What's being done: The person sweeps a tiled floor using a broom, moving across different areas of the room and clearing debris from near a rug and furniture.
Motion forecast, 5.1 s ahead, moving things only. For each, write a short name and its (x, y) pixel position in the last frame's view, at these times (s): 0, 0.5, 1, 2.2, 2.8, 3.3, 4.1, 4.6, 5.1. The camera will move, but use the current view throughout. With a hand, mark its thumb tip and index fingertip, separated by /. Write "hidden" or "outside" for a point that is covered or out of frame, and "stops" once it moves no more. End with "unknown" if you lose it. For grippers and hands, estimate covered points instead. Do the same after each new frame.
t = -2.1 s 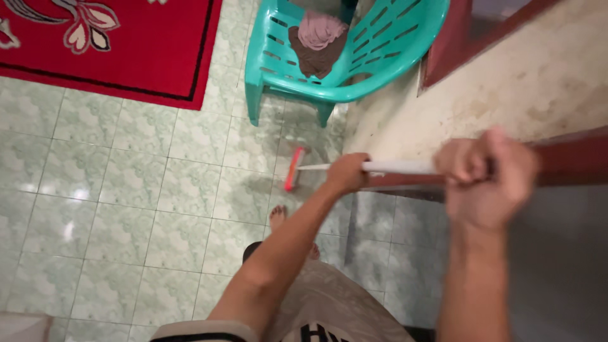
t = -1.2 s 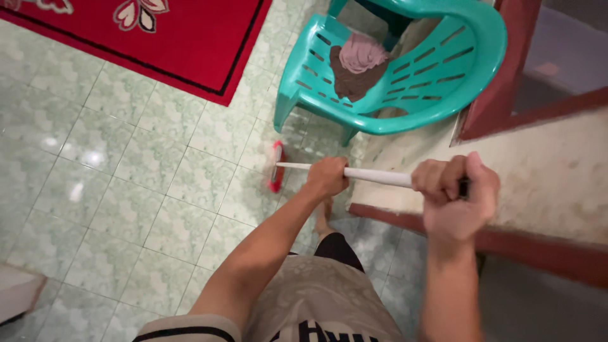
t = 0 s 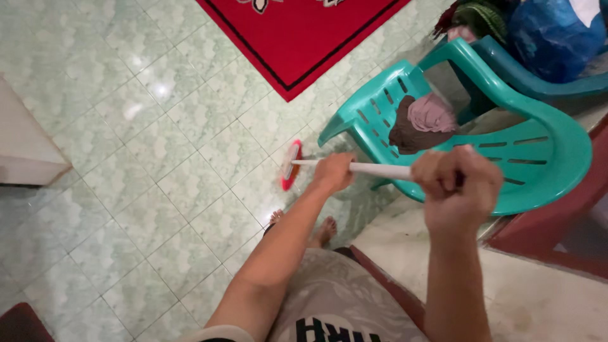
broom with red head and white handle: (358, 167) (351, 160) (313, 119) (311, 88) (265, 124) (237, 148) (219, 231) (209, 153) (165, 103)
left hand: (351, 170)/(354, 167) (363, 168)/(366, 161) (330, 132)/(335, 132) (316, 111)/(310, 99) (273, 130)/(264, 120) (248, 142)/(232, 135) (235, 220)/(227, 220) (229, 161)/(209, 161) (185, 114)/(169, 113)
right hand: (474, 148)/(459, 187) (446, 108)/(429, 158) (315, 36)/(336, 66) outside (228, 67)/(272, 77) (160, 76)/(224, 83) (120, 222)/(158, 189) (123, 126)/(160, 103) (56, 58)/(101, 31)

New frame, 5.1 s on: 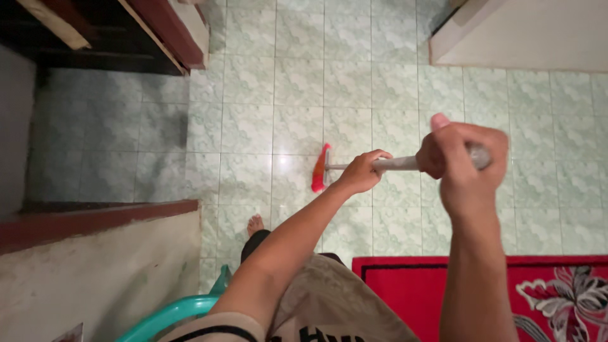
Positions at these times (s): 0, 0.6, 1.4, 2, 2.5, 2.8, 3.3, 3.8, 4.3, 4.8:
broom with red head and white handle: (385, 164) (379, 167) (294, 94) (331, 74) (300, 11) (296, 9) outside outside outside outside
left hand: (379, 171)/(389, 159) (371, 175)/(382, 166) (303, 117)/(306, 115) (343, 108)/(350, 107) (312, 58)/(325, 51) (298, 56)/(307, 48) (381, 23)/(389, 21) (312, 11)/(318, 0) outside outside
right hand: (443, 116)/(446, 166) (439, 111)/(449, 156) outside/(343, 38) outside/(326, 9) outside outside outside outside outside outside

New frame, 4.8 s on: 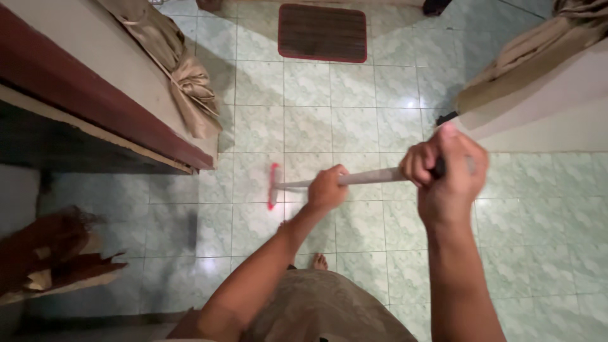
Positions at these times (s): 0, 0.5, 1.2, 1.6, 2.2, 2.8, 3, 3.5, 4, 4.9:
broom with red head and white handle: (350, 179) (369, 160) (344, 79) (386, 67) (404, 5) outside outside outside outside outside
left hand: (345, 181)/(347, 177) (368, 172)/(376, 169) (335, 104)/(337, 102) (369, 101)/(374, 101) (392, 56)/(396, 59) (345, 46)/(349, 47) (370, 43)/(375, 47) outside outside outside
right hand: (450, 124)/(437, 164) (384, 109)/(387, 144) outside/(432, 16) outside outside outside outside outside outside outside

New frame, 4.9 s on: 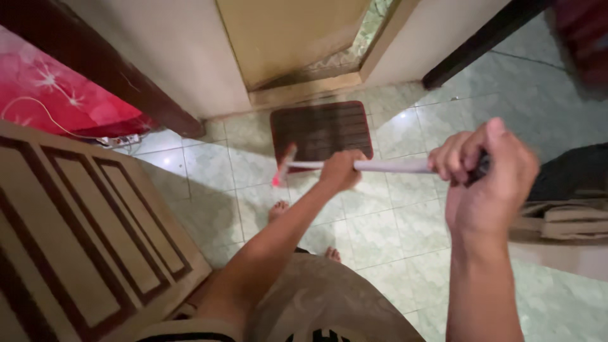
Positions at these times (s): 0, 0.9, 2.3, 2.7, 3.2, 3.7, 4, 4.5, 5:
broom with red head and white handle: (365, 165) (372, 55) (399, 61) (388, 74) (378, 80) (394, 111) (397, 115) (416, 174) (435, 140)
left hand: (356, 169)/(365, 164) (356, 89)/(358, 87) (380, 105)/(383, 113) (373, 112)/(374, 118) (363, 116)/(361, 118) (372, 149)/(371, 153) (372, 152)/(366, 154) (389, 200)/(391, 207) (405, 168)/(405, 174)
right hand: (500, 124)/(472, 168) outside/(439, 16) outside/(469, 23) (514, 16)/(450, 58) (497, 50)/(449, 69) (505, 67)/(464, 85) (538, 90)/(480, 106) (537, 158)/(486, 171) outside/(541, 155)

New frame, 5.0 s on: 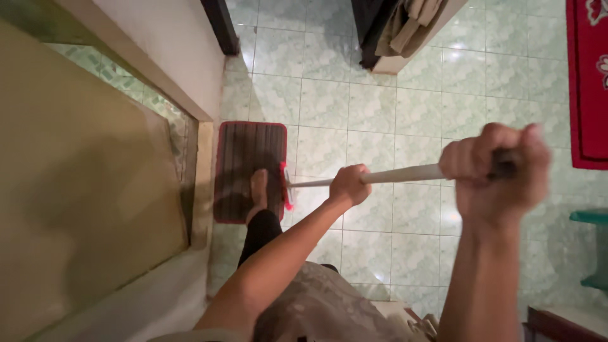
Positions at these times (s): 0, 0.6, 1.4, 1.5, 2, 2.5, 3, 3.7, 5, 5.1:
broom with red head and white handle: (373, 178) (361, 56) outside outside outside outside outside outside outside outside
left hand: (367, 180)/(370, 180) (366, 91)/(369, 92) (353, 37)/(360, 37) (333, 18)/(338, 16) (285, 6)/(286, 2) outside outside outside outside outside
right hand: (544, 127)/(494, 175) outside outside outside outside outside outside outside outside outside

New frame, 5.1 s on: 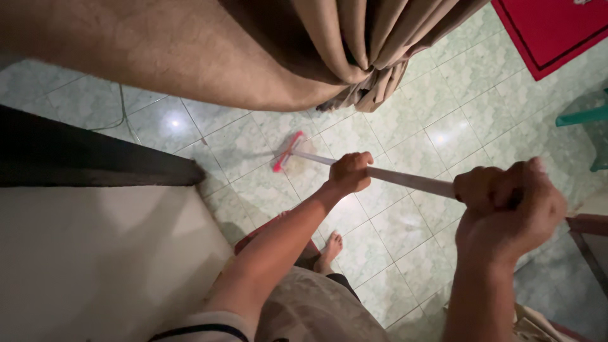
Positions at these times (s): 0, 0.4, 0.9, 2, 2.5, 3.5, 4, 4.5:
broom with red head and white handle: (376, 173) (351, 137) (379, 158) (427, 174) (402, 159) (414, 117) (418, 43) (467, 52)
left hand: (365, 172)/(368, 165) (334, 137)/(331, 124) (355, 157)/(355, 155) (397, 178)/(395, 173) (378, 161)/(378, 154) (400, 133)/(398, 127) (425, 57)/(412, 56) (486, 65)/(438, 44)
right hand: (538, 164)/(509, 206) (434, 136)/(414, 166) (471, 166)/(444, 197) (606, 208)/(562, 242) (527, 179)/(496, 209) (530, 113)/(561, 82) (416, 64)/(496, 15) (496, 78)/(521, 65)

